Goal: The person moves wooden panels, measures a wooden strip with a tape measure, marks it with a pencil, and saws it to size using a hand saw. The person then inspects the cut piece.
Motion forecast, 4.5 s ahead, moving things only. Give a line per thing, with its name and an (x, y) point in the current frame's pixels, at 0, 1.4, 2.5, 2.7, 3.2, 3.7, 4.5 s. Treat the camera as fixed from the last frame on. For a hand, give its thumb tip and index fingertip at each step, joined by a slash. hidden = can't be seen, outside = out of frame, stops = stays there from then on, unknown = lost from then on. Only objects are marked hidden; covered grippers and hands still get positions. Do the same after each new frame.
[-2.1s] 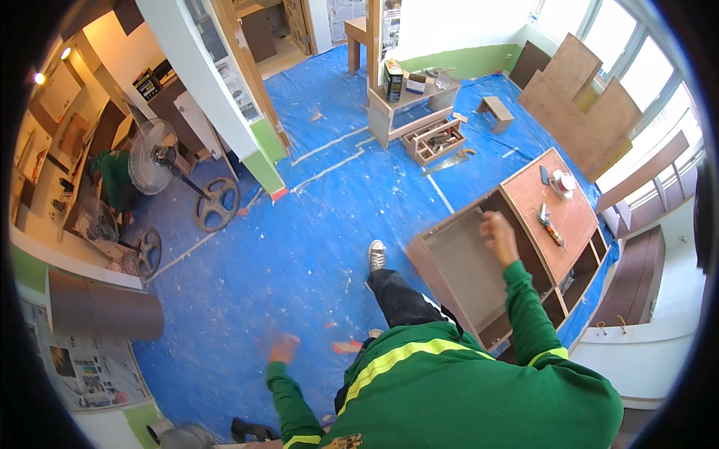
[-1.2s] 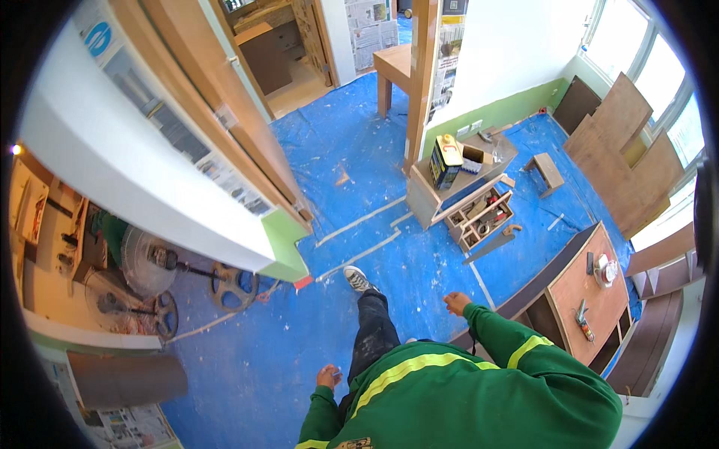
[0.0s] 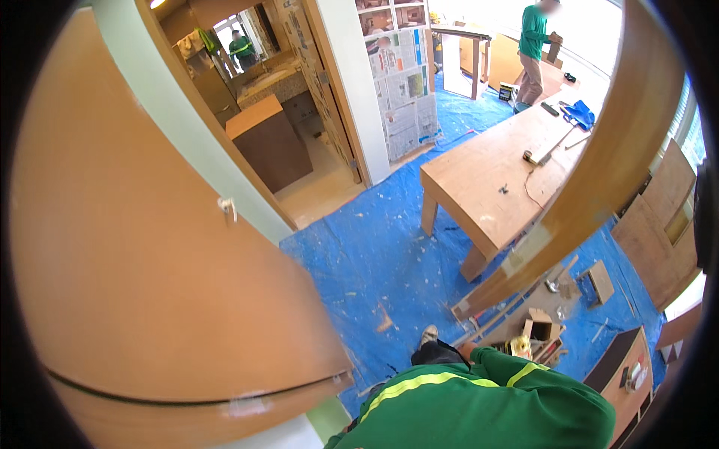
left hand: (377, 401)/(376, 400) (341, 214)/(343, 217) (465, 46)/(471, 61) (460, 14)/(471, 25) (462, 74)/(468, 77) (466, 68)/(467, 72) (493, 57)/(491, 61)
right hand: (469, 350)/(471, 349) (458, 204)/(463, 211) (451, 204)/(474, 217) (447, 205)/(470, 217) (449, 174)/(449, 186) (489, 151)/(490, 160) (509, 102)/(510, 107)

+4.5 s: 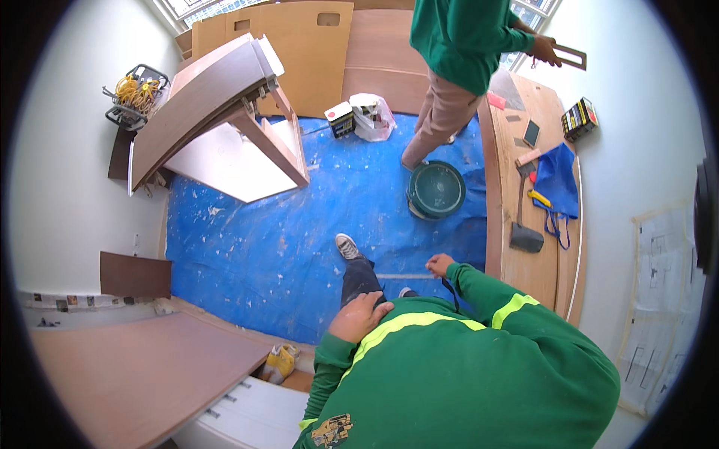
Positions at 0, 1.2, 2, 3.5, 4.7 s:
large brown cardboard sheet with cutouts: (290, 56) (290, 56) (290, 56) (239, 79) (258, 84)
left hand: (388, 306)/(376, 291) (251, 75)/(238, 83) (237, 33)/(231, 42) (224, 38)/(208, 56) (229, 34)/(217, 40)
right hand: (423, 265)/(425, 266) (365, 121)/(368, 125) (365, 69)/(369, 72) (278, 37)/(276, 32) (273, 38)/(273, 35)

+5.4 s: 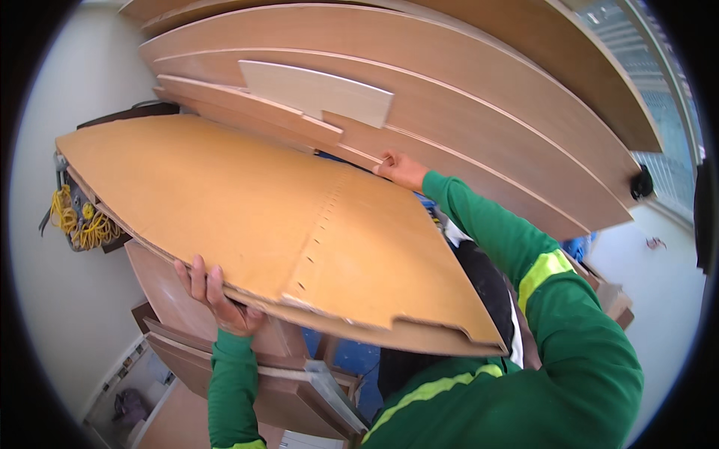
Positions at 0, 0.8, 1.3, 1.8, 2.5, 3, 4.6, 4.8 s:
large brown cardboard sheet with cutouts: (270, 219) (248, 233) (249, 218) (182, 258) (277, 247) (328, 203) outside outside
notched plywood board: (247, 110) (247, 110) (255, 112) (280, 79) hidden hidden outside outside
left hand: (255, 305)/(212, 265) (254, 312)/(224, 298) (267, 293)/(230, 270) (277, 270)/(239, 234) (253, 253)/(220, 226) (233, 186)/(211, 157) outside outside/(371, 448)
right hand: (371, 169)/(380, 158) (338, 143)/(346, 130) (326, 125)/(329, 116) outside unknown

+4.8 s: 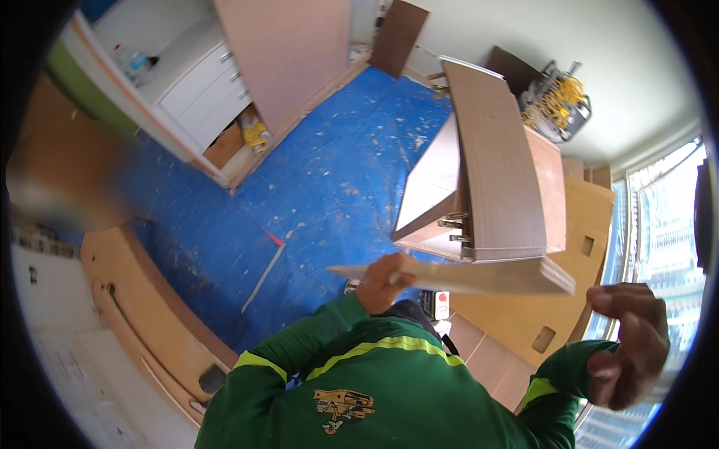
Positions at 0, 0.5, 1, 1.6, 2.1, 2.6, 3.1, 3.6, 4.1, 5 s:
notched plywood board: (461, 276) (216, 234) (165, 249) (148, 205) (139, 181) (172, 188) (159, 184) (182, 190) (178, 207) (194, 170)
long narrow wooden strip: (140, 340) (140, 340) (140, 340) (140, 340) (140, 340) (140, 340) (140, 340) (140, 340) (127, 334) (90, 277)
left hand: (414, 279)/(412, 264) (221, 290)/(211, 274) (198, 292)/(203, 283) (171, 230)/(179, 225) (188, 216)/(181, 219) (191, 222)/(187, 228) (56, 219)/(53, 227) (152, 347)/(144, 360) (150, 353)/(144, 356) (53, 274)/(54, 265)
right hand: (587, 376)/(620, 300) (632, 283)/(623, 249) (318, 217)/(303, 192) (177, 153)/(173, 142) (166, 161)/(162, 161) (176, 160)/(173, 158) (170, 143)/(168, 138) (181, 150)/(184, 142) (180, 178)/(183, 165) (218, 161)/(221, 152)

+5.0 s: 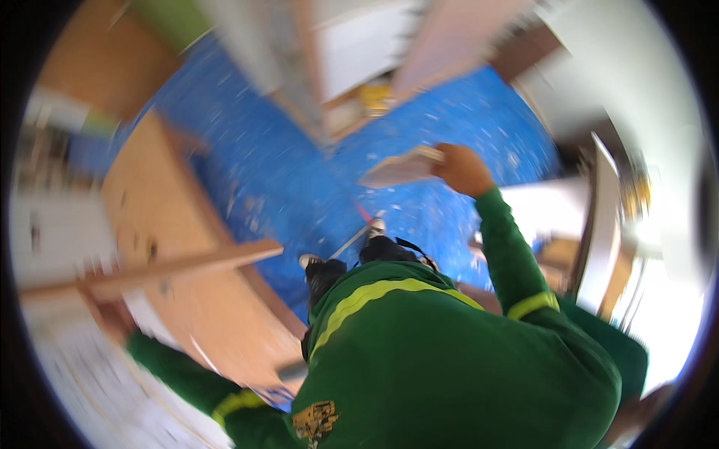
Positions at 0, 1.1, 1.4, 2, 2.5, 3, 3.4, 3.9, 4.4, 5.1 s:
notched plywood board: (401, 168) (513, 224) (527, 241) (540, 313) (568, 331) (566, 329) (564, 330) (566, 344) hidden hidden
long narrow wooden strip: (157, 273) (396, 89) (421, 90) (489, 126) (493, 140) (493, 161) (477, 176) (449, 167) (392, 137) (250, 126)
left hand: (87, 280)/(83, 253) (402, 97)/(398, 100) (431, 108)/(422, 107) (486, 146)/(482, 142) (492, 156)/(487, 151) (492, 178)/(475, 172) (480, 185)/(461, 174) (457, 177)/(446, 172) (396, 140)/(386, 137) (254, 124)/(250, 129)
right hand: (433, 170)/(435, 156) (530, 240)/(538, 238) (542, 256)/(548, 256) (559, 337)/(560, 346) (582, 344)/(579, 353) (589, 348)/(593, 351) (594, 345)/(597, 356) (472, 314)/(470, 313) (492, 246)/(491, 248) (420, 127)/(418, 131)

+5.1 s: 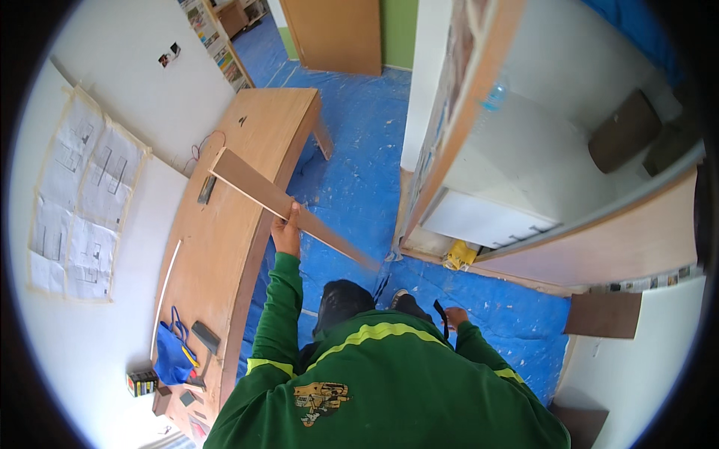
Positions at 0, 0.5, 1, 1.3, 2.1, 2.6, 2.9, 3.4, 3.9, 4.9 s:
long narrow wooden strip: (286, 209) (276, 162) (252, 101) (263, 98) (292, 56) (302, 36) (294, 25) (285, 13) (280, 21) (240, 11)
left hand: (294, 207)/(295, 204) (278, 157)/(281, 158) (227, 94)/(236, 94) (201, 103)/(210, 103) (274, 46)/(276, 54) (308, 33)/(309, 37) (304, 19)/(303, 24) (288, 12)/(283, 15) (278, 0)/(274, 1) (229, 17)/(224, 23)
right hand: (444, 312)/(441, 312) (424, 291)/(426, 296) (395, 213)/(395, 219) (391, 206)/(395, 207) (400, 147)/(403, 154) (399, 92)/(400, 98) (365, 62)/(368, 67) (334, 49)/(337, 50) (288, 34)/(285, 35) (247, 27)/(247, 26)

